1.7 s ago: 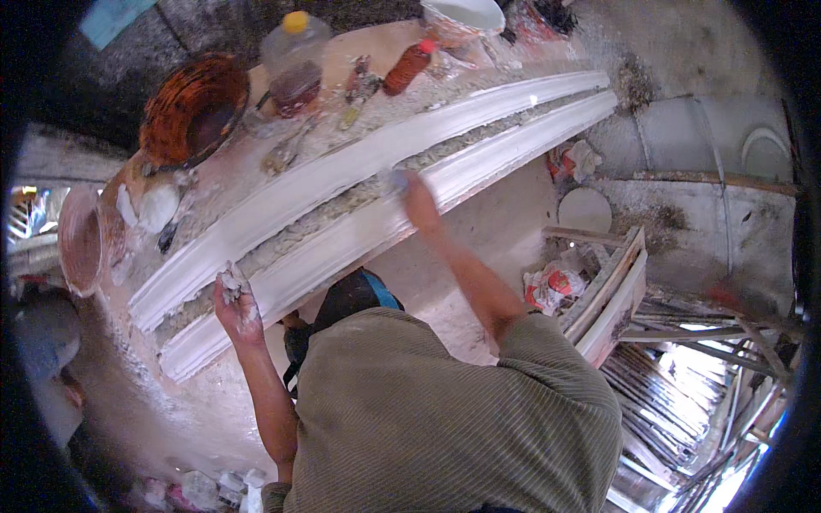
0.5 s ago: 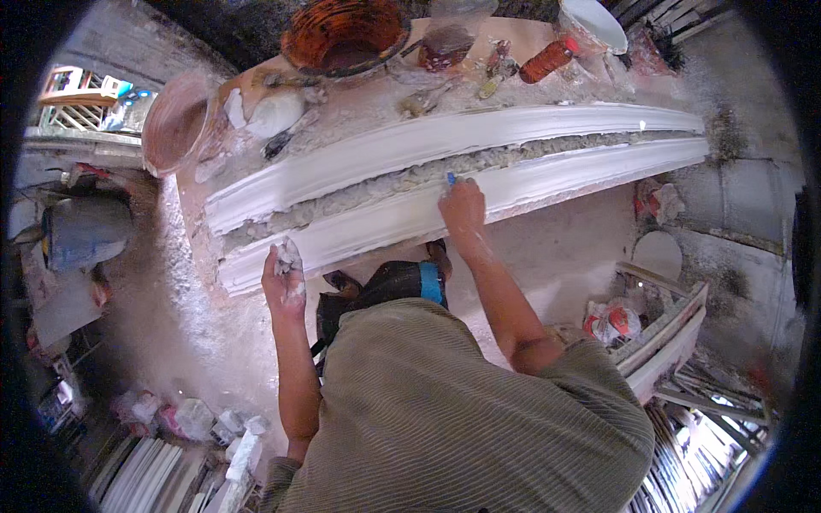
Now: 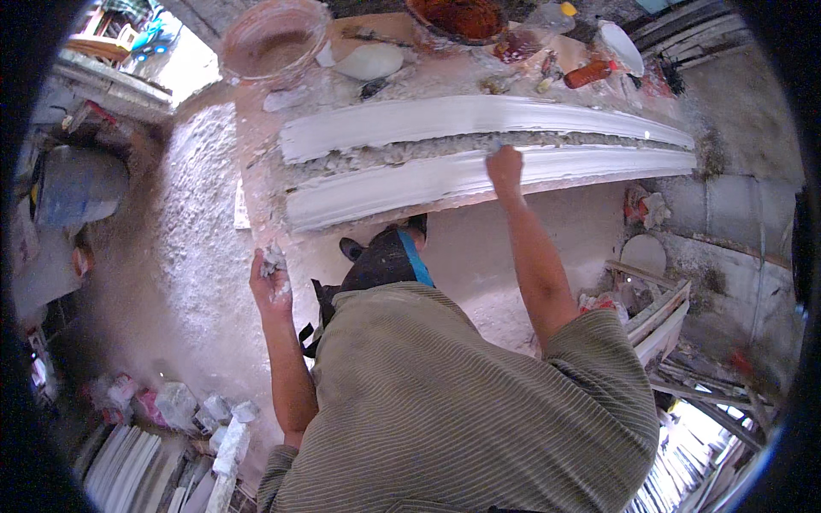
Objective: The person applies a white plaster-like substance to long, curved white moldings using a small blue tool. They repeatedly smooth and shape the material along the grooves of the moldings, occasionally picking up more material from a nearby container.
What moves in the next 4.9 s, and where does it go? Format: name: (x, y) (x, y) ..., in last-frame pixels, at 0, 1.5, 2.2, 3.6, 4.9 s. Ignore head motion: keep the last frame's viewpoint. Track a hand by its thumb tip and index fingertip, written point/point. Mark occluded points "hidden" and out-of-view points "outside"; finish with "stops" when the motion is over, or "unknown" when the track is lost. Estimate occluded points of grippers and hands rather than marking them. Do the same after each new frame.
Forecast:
small blue scraper: (495, 146) (296, 178) (525, 133) (384, 151) (339, 151)
lump of plaster scrapings: (272, 262) (253, 223) (333, 208) (346, 218) (313, 299)
left hand: (258, 251)/(263, 246) (241, 213)/(244, 204) (324, 195)/(323, 190) (333, 218)/(335, 216) (304, 300)/(301, 300)
right hand: (493, 156)/(499, 155) (308, 192)/(306, 186) (525, 143)/(526, 144) (392, 159)/(379, 143) (340, 143)/(335, 142)

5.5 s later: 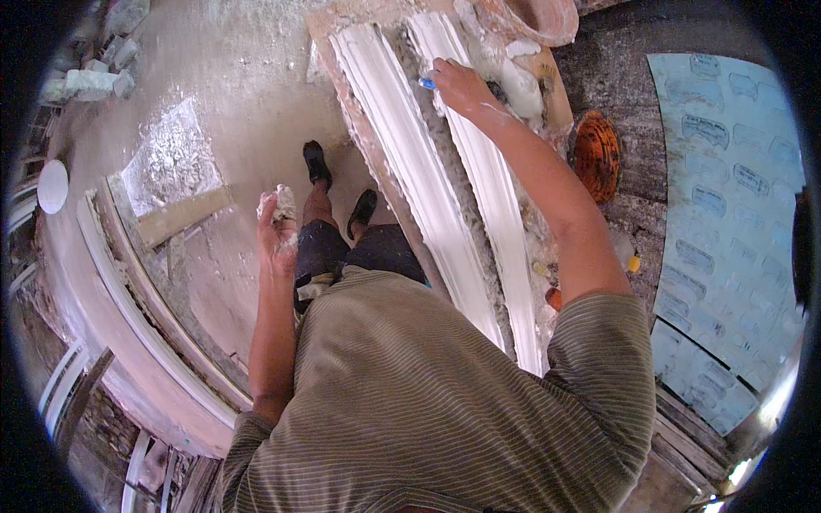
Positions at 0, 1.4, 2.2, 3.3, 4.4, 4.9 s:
small blue scraper: (426, 83) (515, 326) (523, 379) (528, 433) (532, 437) (526, 424)
lump of plaster scrapings: (280, 204) (470, 383) (500, 404) (506, 428) (505, 421) (507, 421)
left hand: (273, 197)/(270, 193) (470, 373)/(475, 372) (500, 399)/(505, 400) (504, 426)/(510, 423) (507, 423)/(509, 414) (508, 423)/(510, 415)
right hand: (442, 84)/(442, 82) (523, 327)/(526, 326) (528, 380)/(530, 377) (532, 435)/(533, 432) (529, 439)/(530, 440) (525, 428)/(527, 428)

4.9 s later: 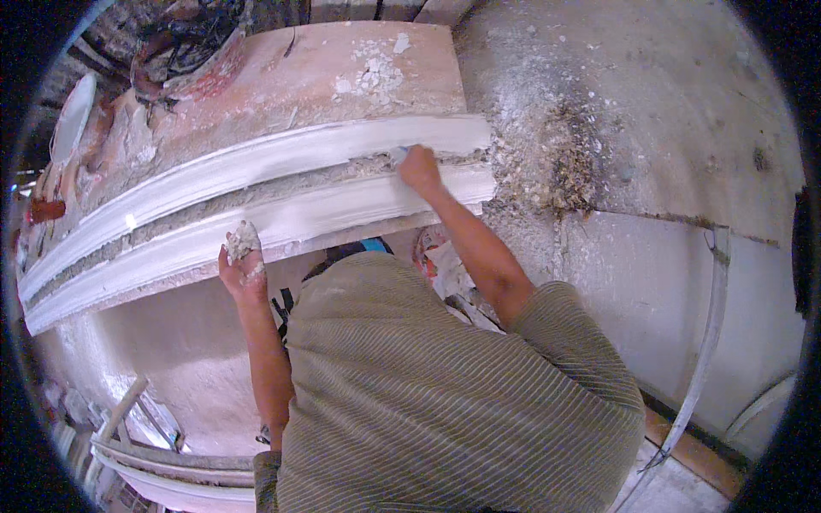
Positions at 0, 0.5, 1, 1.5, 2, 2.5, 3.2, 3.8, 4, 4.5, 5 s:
small blue scraper: (400, 155) (489, 147) (416, 147) (364, 159) (377, 161) (231, 187) (123, 227) (126, 235) (98, 254) (38, 288) hidden
lump of plaster scrapings: (241, 241) (233, 263) (237, 274) (231, 267) (220, 269) (170, 278) (86, 325) (50, 318) (46, 311) (40, 320) (35, 332)
left hand: (227, 247)/(231, 230) (217, 269)/(221, 251) (224, 282)/(229, 266) (213, 272)/(217, 257) (204, 276)/(208, 262) (160, 278)/(162, 271) (82, 326)/(81, 321) (47, 320)/(47, 313) (43, 312)/(44, 306) (38, 322)/(38, 316) (34, 334)/(33, 328)
right hand: (409, 160)/(422, 152) (484, 160)/(490, 154) (410, 162)/(417, 157) (372, 167)/(381, 161) (368, 170)/(386, 163) (229, 196)/(240, 181) (124, 231)/(126, 222) (125, 240)/(129, 233) (97, 257)/(98, 245) (37, 293)/(40, 286) unknown

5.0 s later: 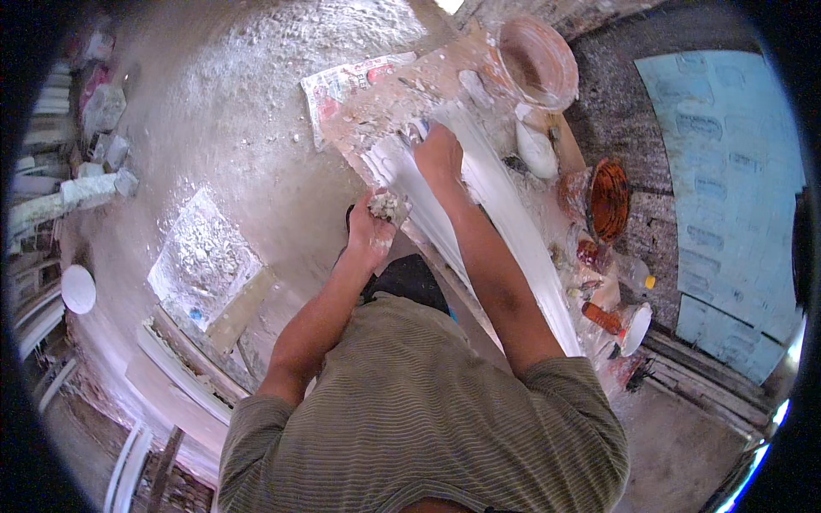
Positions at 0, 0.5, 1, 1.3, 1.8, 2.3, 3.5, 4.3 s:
small blue scraper: (419, 130) (398, 180) (367, 167) (367, 169) (428, 248) (470, 292) (434, 245) (525, 356)
lump of plaster scrapings: (387, 205) (318, 146) (355, 185) (359, 192) (419, 258) (453, 302) (428, 298) (489, 353)
left hand: (371, 191)/(387, 188) (339, 140)/(331, 138) (368, 182)/(366, 173) (372, 187)/(370, 177) (430, 254)/(423, 245) (461, 301)/(457, 293) (432, 295)/(429, 287) (487, 347)/(490, 342)
right hand: (416, 137)/(430, 136) (404, 188)/(402, 170) (384, 170)/(382, 165) (382, 170)/(383, 168) (440, 248)/(443, 244) (480, 291)/(481, 287) (449, 241)/(445, 236) (530, 360)/(531, 353)

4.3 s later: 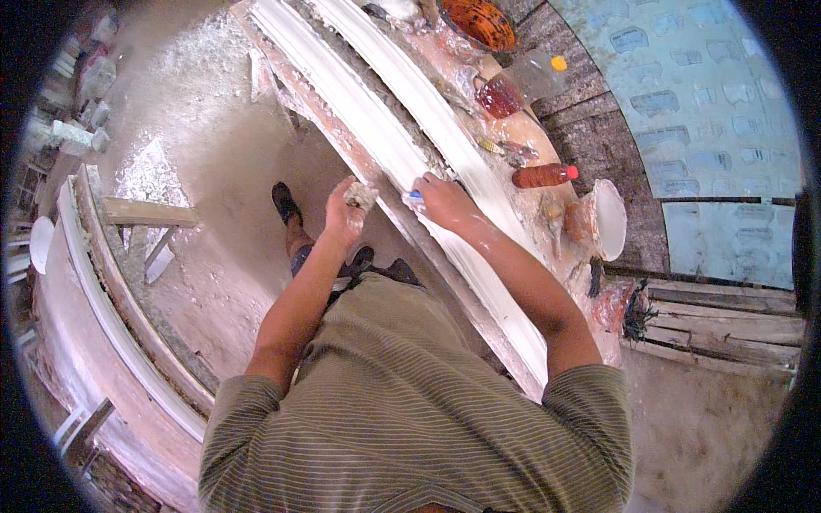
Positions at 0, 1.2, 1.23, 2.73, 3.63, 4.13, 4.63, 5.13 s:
small blue scraper: (414, 198) (266, 39) (260, 34) (451, 262) (478, 289) (534, 375) (556, 410) (568, 429)
lump of plaster scrapings: (361, 196) (216, 122) (215, 122) (381, 259) (454, 333) (516, 396) (537, 419) (541, 432)
left hand: (353, 177)/(360, 178) (225, 113)/(220, 114) (222, 114)/(217, 115) (372, 238)/(379, 243) (455, 320)/(456, 318) (518, 384)/(520, 384) (539, 412)/(541, 412) (544, 426)/(545, 425)
right hand: (425, 204)/(424, 194) (275, 39)/(273, 38) (268, 31)/(265, 31) (460, 269)/(456, 257) (489, 290)/(490, 286) (542, 376)/(542, 373) (561, 412)/(562, 409) (572, 430)/(574, 426)

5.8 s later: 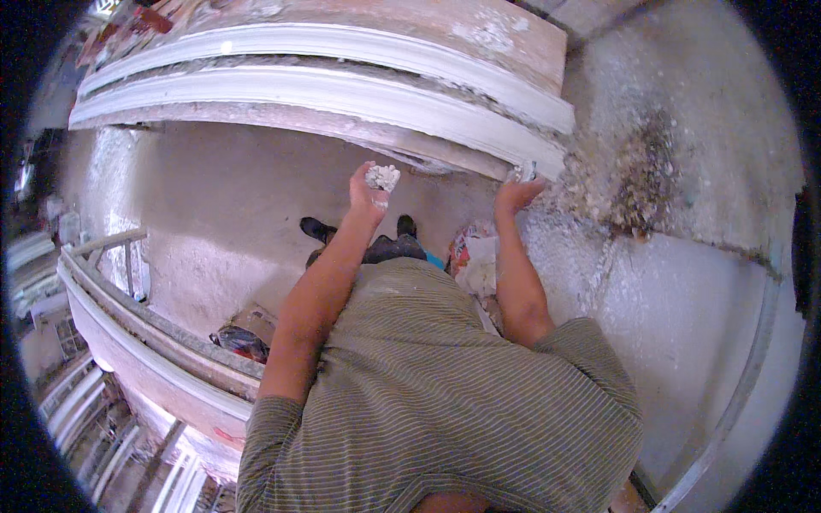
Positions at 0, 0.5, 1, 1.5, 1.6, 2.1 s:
small blue scraper: (526, 172) (363, 118) (171, 99) (115, 109) (109, 111) (81, 115)
lump of plaster scrapings: (381, 178) (270, 148) (173, 143) (118, 141) (114, 143) (91, 139)
left hand: (369, 164)/(373, 163) (258, 141)/(264, 140) (166, 139)/(169, 137) (112, 140)/(116, 137) (109, 144)/(112, 141) (89, 139)/(91, 136)
right hand: (516, 176)/(540, 177) (352, 126)/(370, 117) (171, 104)/(175, 96) (117, 115)/(117, 103) (111, 115)/(110, 104) (82, 116)/(82, 109)

